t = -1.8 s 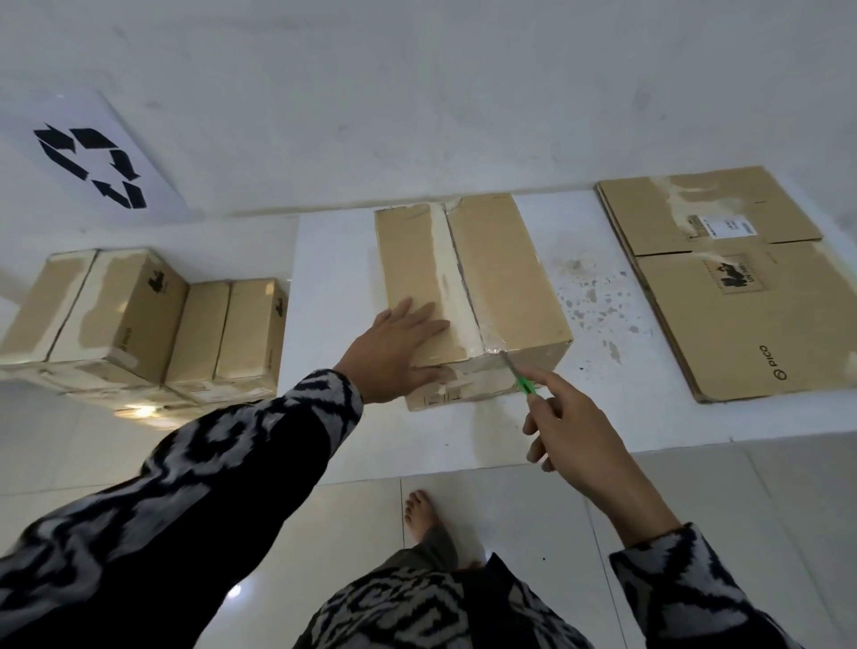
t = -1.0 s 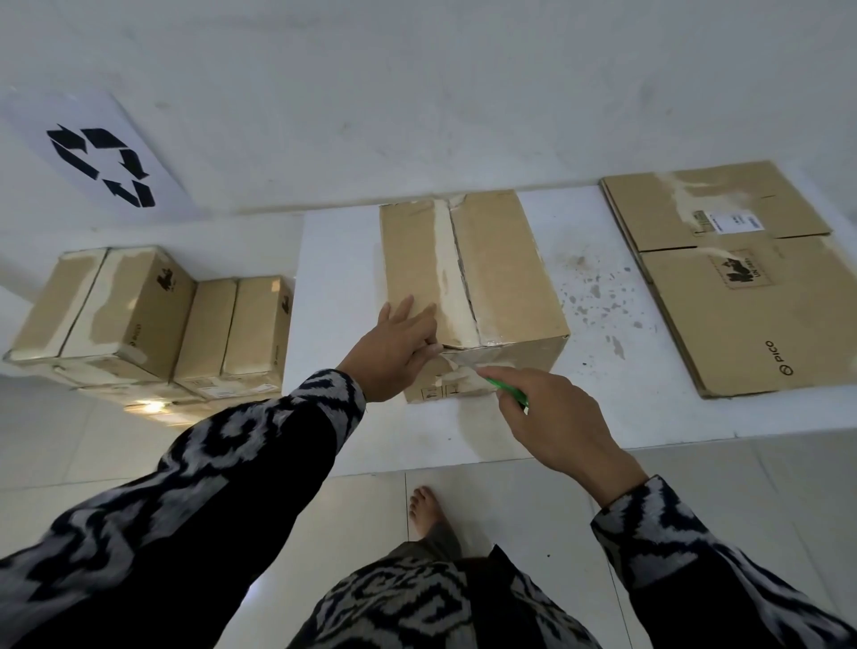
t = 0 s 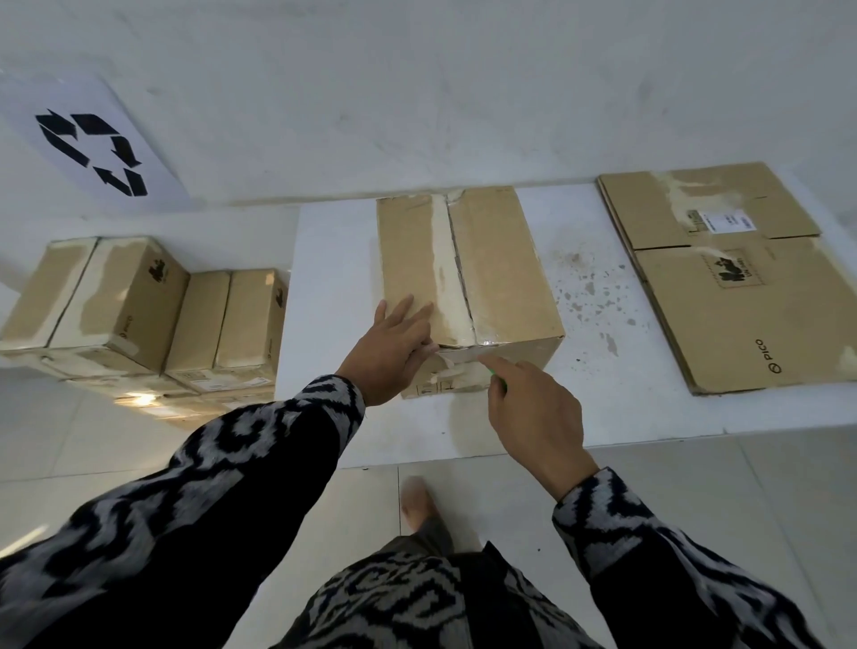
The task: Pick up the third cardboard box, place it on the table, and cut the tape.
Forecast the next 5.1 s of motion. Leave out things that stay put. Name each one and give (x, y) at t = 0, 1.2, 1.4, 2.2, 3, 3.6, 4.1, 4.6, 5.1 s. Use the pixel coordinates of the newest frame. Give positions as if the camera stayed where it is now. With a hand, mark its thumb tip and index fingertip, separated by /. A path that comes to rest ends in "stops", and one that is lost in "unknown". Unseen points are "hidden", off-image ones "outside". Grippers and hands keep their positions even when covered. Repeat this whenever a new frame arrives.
brown cardboard box: (466, 288) (467, 289) (467, 290) (468, 292) (470, 284) (470, 266) (468, 266) (464, 278) (467, 283)
green utility knife: (501, 384) (522, 389) (535, 391) (538, 389) (536, 372) (536, 305) (538, 304) (565, 326) (581, 366)
left hand: (430, 341)/(419, 348) (434, 337)/(431, 322) (434, 339)/(429, 319) (434, 341)/(429, 332) (431, 306)/(428, 309) (427, 251)/(422, 255) (427, 253)/(420, 257) (441, 312)/(430, 310) (509, 349)/(502, 289)
right hand: (501, 370)/(481, 348) (529, 391)/(507, 366) (544, 392)/(526, 370) (547, 393)/(531, 368) (546, 375)/(531, 349) (546, 311)/(534, 287) (549, 308)/(538, 284) (567, 337)/(547, 328) (578, 374)/(563, 365)

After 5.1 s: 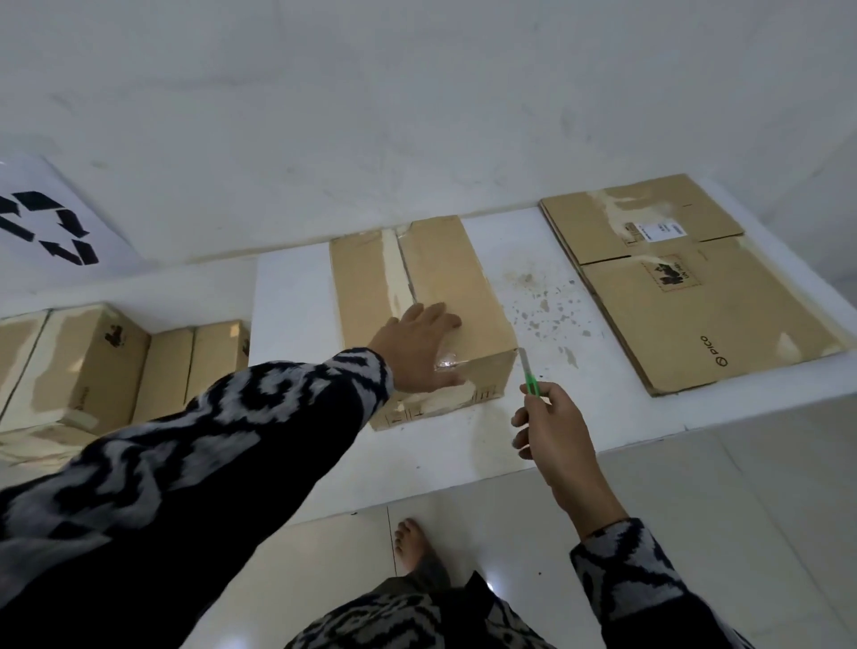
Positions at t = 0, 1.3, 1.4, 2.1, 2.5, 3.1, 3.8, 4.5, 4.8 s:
brown cardboard box: (419, 317) (421, 312) (421, 312) (421, 317) (421, 317) (419, 317) (415, 309) (412, 295) (413, 298)
green utility knife: (533, 385) (474, 394) (465, 388) (462, 385) (477, 384) (522, 331) (525, 292) (500, 309) (502, 310)
left hand: (466, 377)/(454, 319) (395, 342)/(399, 326) (397, 344)/(401, 331) (398, 362)/(402, 341) (397, 367)/(398, 342) (401, 356)/(357, 319) (352, 294)/(296, 277) (396, 368)/(391, 299) (388, 355)/(386, 322)
right hand: (531, 393)/(516, 387) (469, 381)/(460, 392) (463, 376)/(457, 390) (469, 377)/(470, 390) (482, 378)/(486, 389) (500, 321)/(504, 339) (497, 286)/(529, 278) (477, 294)/(487, 303) (472, 295)/(489, 309)

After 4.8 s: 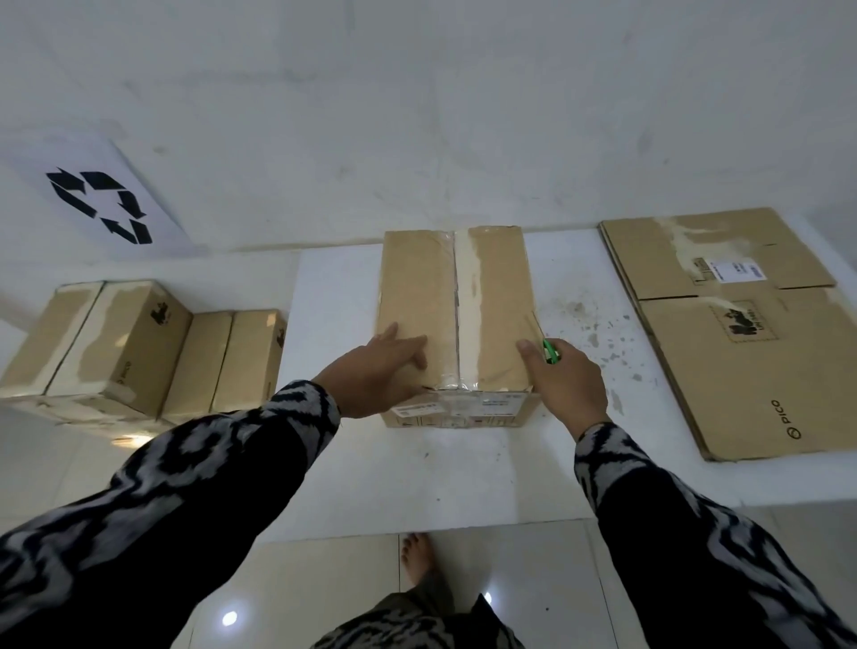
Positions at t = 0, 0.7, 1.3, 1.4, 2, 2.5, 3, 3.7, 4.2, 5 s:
brown cardboard box: (455, 327) (464, 307) (465, 310) (464, 311) (467, 313) (466, 323) stops
green utility knife: (550, 352) (489, 355) hidden hidden hidden (520, 436) (516, 420) (518, 418) (502, 414) (499, 439)
left hand: (423, 386)/(424, 348) (429, 319)/(430, 317) (430, 320)/(429, 321) (431, 322)/(430, 323) (432, 327)/(430, 322) (422, 377)/(426, 340) stops
right hand: (520, 334)/(535, 347) (493, 345)/(490, 357) (486, 336)/(494, 341) (495, 348)/(491, 339) (512, 369)/(508, 359) (525, 427)/(505, 440) (526, 414)/(506, 424) (529, 418)/(509, 428) (515, 410)/(490, 413) (503, 400)/(479, 405)

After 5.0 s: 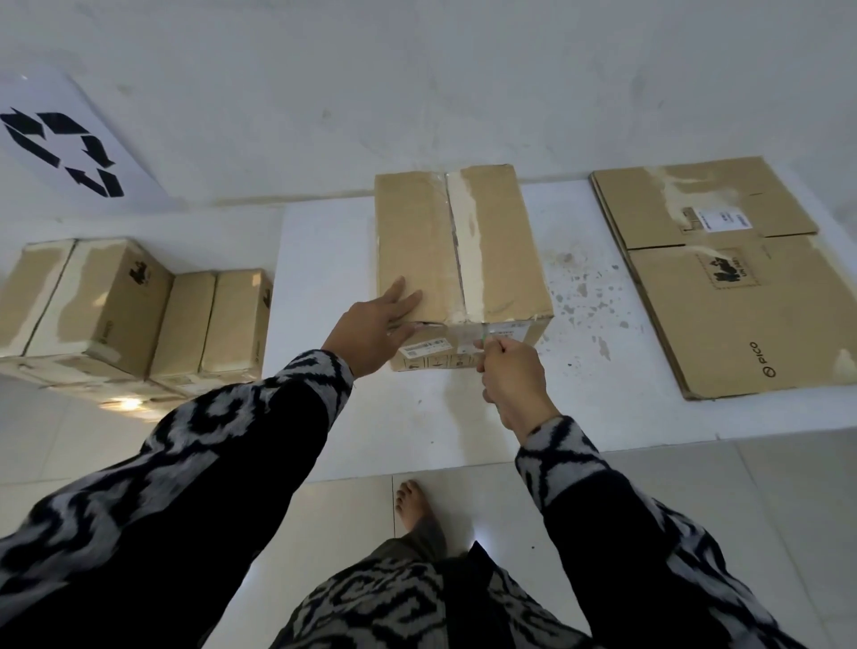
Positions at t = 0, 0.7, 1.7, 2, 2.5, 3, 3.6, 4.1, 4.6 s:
green utility knife: (493, 379) (491, 398) (508, 393) (512, 383) (500, 376) (493, 364) (580, 375) (596, 353) (596, 353)
right hand: (496, 342)/(473, 347) (486, 379)/(473, 364) (502, 374)/(500, 357) (507, 367)/(506, 350) (494, 356)/(487, 344) (484, 346)/(481, 334) (577, 381)/(566, 369) (513, 300)/(533, 256) (505, 297)/(500, 283)

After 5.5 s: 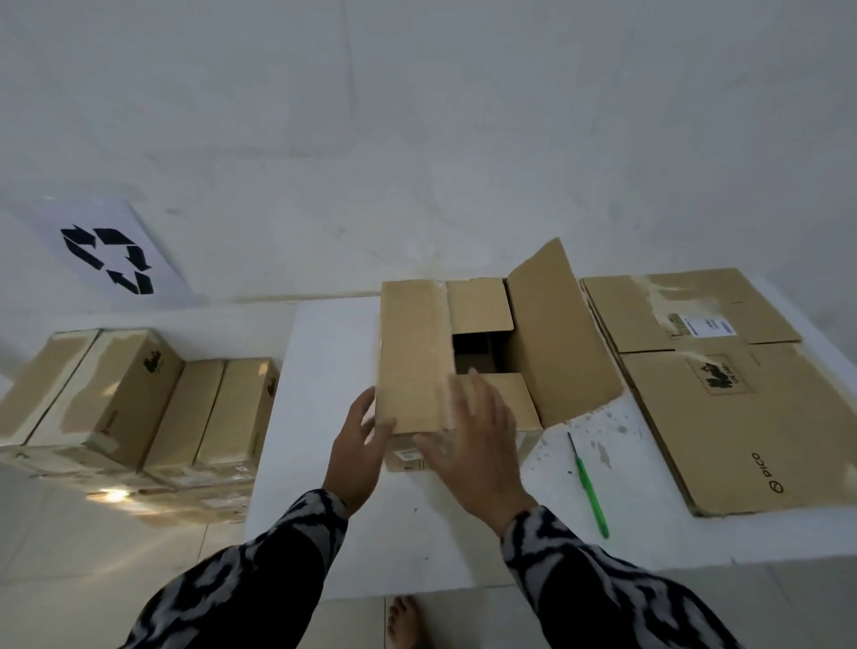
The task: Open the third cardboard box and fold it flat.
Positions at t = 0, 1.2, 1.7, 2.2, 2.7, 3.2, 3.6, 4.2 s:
brown cardboard box: (469, 368) (420, 355) (424, 352) (452, 345) (429, 349) (432, 352) (418, 354) (433, 371)
left hand: (391, 416)/(383, 391) (363, 318)/(368, 357) (361, 330)/(375, 351) (398, 380)/(372, 390) (366, 368)/(385, 404) (365, 381)/(380, 391) (336, 345)/(321, 337) (398, 387)/(399, 340)
right hand: (417, 431)/(448, 377) (489, 369)/(496, 371) (500, 342)/(494, 346) (529, 350)/(529, 342) (458, 354)/(502, 335) (468, 358)/(500, 331) (467, 357)/(491, 325) (473, 355)/(462, 348)

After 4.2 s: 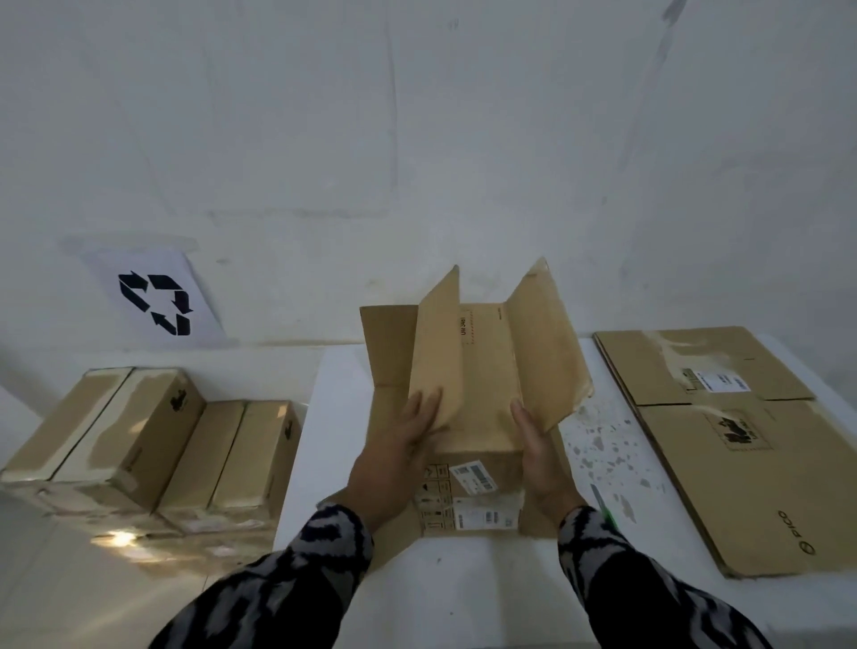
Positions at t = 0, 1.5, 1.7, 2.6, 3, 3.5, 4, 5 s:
brown cardboard box: (469, 415) (459, 406) (460, 404) (446, 465) (446, 496) (455, 484) (582, 421) (777, 437)
left hand: (436, 429)/(439, 384) (452, 443)/(448, 398) (461, 447)/(449, 379) (433, 439)/(429, 375) (369, 542)/(307, 525) (383, 494)/(371, 492) (495, 418)/(488, 419) (711, 476)/(670, 456)
right hand: (506, 401)/(493, 394) (474, 380)/(480, 381) (484, 387)/(475, 393) (530, 425)/(547, 442) (512, 533)/(569, 526) (535, 497)/(539, 487) (684, 426)/(678, 420) outside

